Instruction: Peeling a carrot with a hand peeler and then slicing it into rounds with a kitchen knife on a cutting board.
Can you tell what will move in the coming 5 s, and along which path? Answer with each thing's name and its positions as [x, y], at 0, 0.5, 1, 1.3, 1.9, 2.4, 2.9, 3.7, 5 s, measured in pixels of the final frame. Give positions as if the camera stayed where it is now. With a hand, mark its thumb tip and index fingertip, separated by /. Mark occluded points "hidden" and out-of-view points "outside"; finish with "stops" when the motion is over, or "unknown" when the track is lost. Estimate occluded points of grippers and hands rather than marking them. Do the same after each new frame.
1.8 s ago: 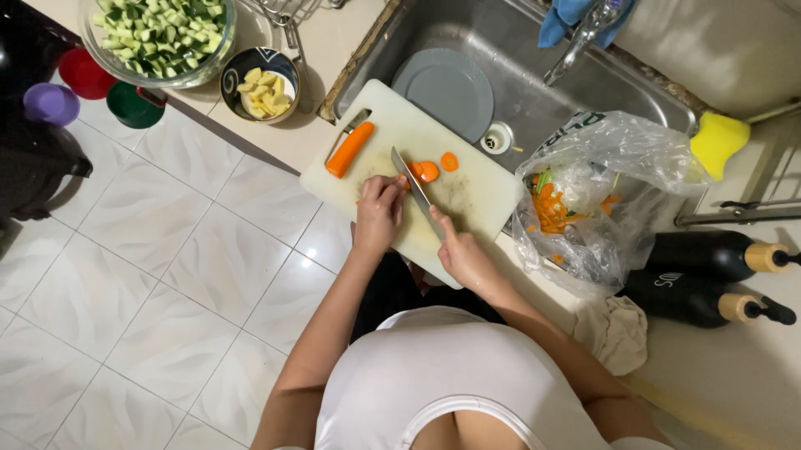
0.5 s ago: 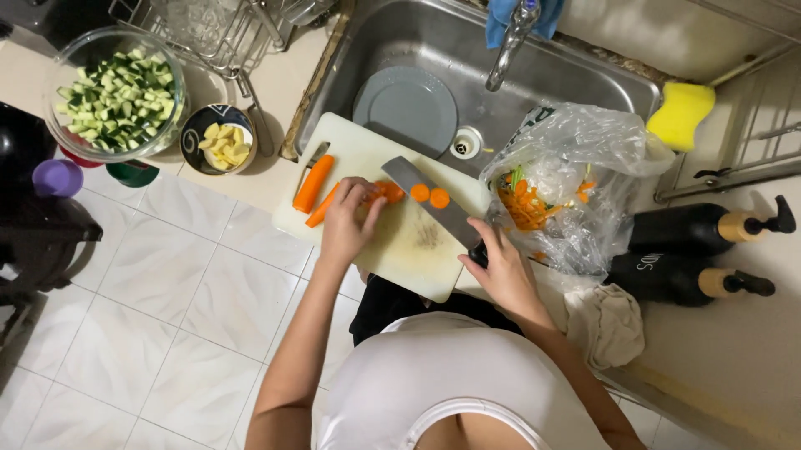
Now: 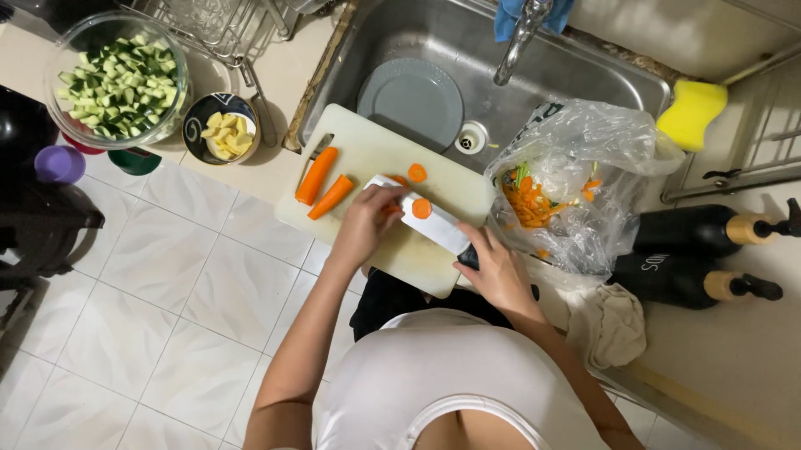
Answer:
kitchen knife with black handle: [436, 226] [446, 206] [440, 218] [449, 207] [470, 197] [462, 197] [462, 197] [473, 200] [447, 203]
stack of carrot slices: [389, 209] [376, 188] [371, 192] [374, 191] [379, 189] [380, 190] [376, 202] hidden [369, 208]
round carrot slice: [422, 209] [444, 192] [430, 195] [407, 187] hidden hidden hidden hidden hidden
left hand: [404, 216]/[406, 193] [383, 205]/[377, 193] [434, 204]/[430, 190] [415, 197]/[418, 181] [380, 207]/[391, 174] [375, 203]/[378, 184] [373, 207]/[378, 194] [394, 188]/[404, 176] [365, 214]/[370, 200]
right hand: [458, 265]/[460, 226] [469, 254]/[480, 213] [456, 259]/[465, 220] [469, 257]/[481, 220] [482, 251]/[504, 215] [472, 248]/[489, 216] [471, 250]/[487, 218] [483, 252]/[499, 222] [463, 254]/[464, 232]

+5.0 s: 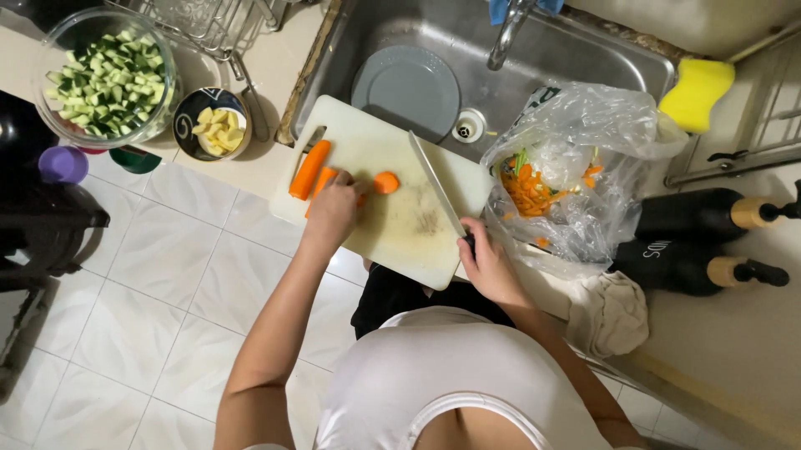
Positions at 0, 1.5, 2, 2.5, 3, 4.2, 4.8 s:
kitchen knife with black handle: [441, 193] [411, 223] [410, 216] [410, 220] stops
stack of carrot slices: [387, 183] [392, 208] [393, 207] [394, 209] [393, 210] [392, 211] [398, 207]
left hand: [358, 205]/[363, 191] [397, 213]/[394, 210] [396, 214]/[394, 212] [395, 214]/[391, 214] stops
right hand: [458, 244]/[459, 222] [445, 278]/[423, 233] [439, 274]/[422, 235] [442, 279]/[427, 237] stops

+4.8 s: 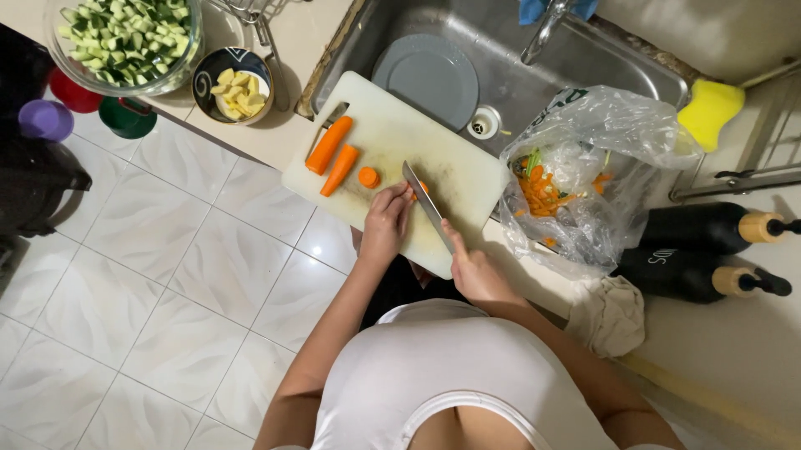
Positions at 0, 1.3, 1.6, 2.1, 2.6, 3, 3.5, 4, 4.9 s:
kitchen knife with black handle: [428, 206] [423, 210] [425, 210] [426, 213] [424, 213] [419, 211] [418, 213] [421, 213] [465, 205]
left hand: [411, 200]/[411, 195] [408, 199]/[408, 194] [408, 199]/[406, 194] [408, 199]/[407, 194] [404, 200]/[404, 196] [404, 201]/[404, 200] [404, 200]/[404, 198] [403, 200]/[404, 196] [391, 191]/[396, 181]
right hand: [456, 264]/[443, 226] [448, 271]/[438, 232] [453, 270]/[441, 230] [452, 275]/[441, 235] [449, 269]/[439, 230] [443, 266]/[433, 229] [442, 270]/[431, 231] [446, 273]/[434, 234] [497, 264]/[488, 230]

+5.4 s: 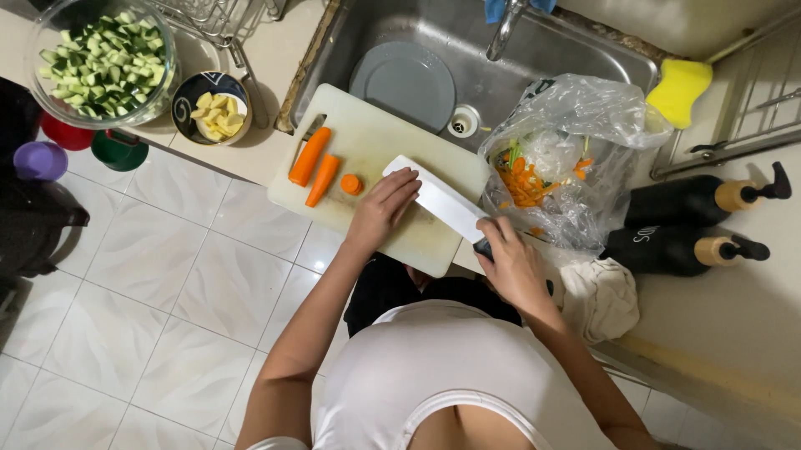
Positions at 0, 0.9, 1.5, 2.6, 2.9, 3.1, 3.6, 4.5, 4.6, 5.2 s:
kitchen knife with black handle: [446, 205] [469, 199] [467, 189] [447, 190] [446, 186] [446, 184] [444, 182] [437, 233] [428, 234] [243, 105]
stack of carrot slices: hidden hidden [389, 176] hidden hidden hidden [84, 49] stops
small bunch of carrot strips: hidden hidden [397, 209] [397, 209] [397, 209] [397, 209] [397, 209] [397, 210] [396, 210] [178, 66]
left hand: [419, 195]/[422, 184] [427, 211]/[416, 200] [398, 143]/[395, 162] unknown
right hand: [481, 253]/[479, 230] [488, 261]/[506, 233] [484, 251]/[504, 225] [464, 250]/[479, 225] [463, 248]/[479, 221] [460, 246]/[478, 219] [459, 244]/[476, 216] [477, 277]/[470, 254] [468, 277]/[461, 254] [284, 129]/[270, 102]

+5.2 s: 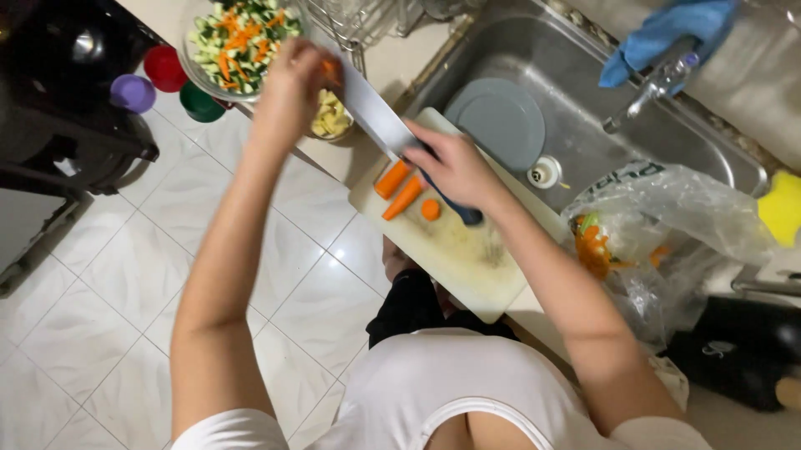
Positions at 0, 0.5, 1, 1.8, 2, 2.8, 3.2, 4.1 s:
kitchen knife with black handle: [378, 120] [335, 48] [373, 54] [500, 229] [490, 231] [488, 226] stops
stack of carrot slices: [431, 209] [431, 209] [431, 209] [455, 212] [469, 212] stops
left hand: [317, 70]/[330, 64] outside [257, 56]/[267, 48] [453, 221]/[459, 200] [471, 228]/[472, 189] [473, 219]/[469, 215] stops
right hand: [409, 152]/[400, 122] [362, 79]/[356, 49] [389, 100]/[395, 58] [508, 283]/[517, 270] [501, 282]/[503, 257] [506, 284]/[503, 248] [504, 285]/[495, 235] [503, 285]/[498, 232]

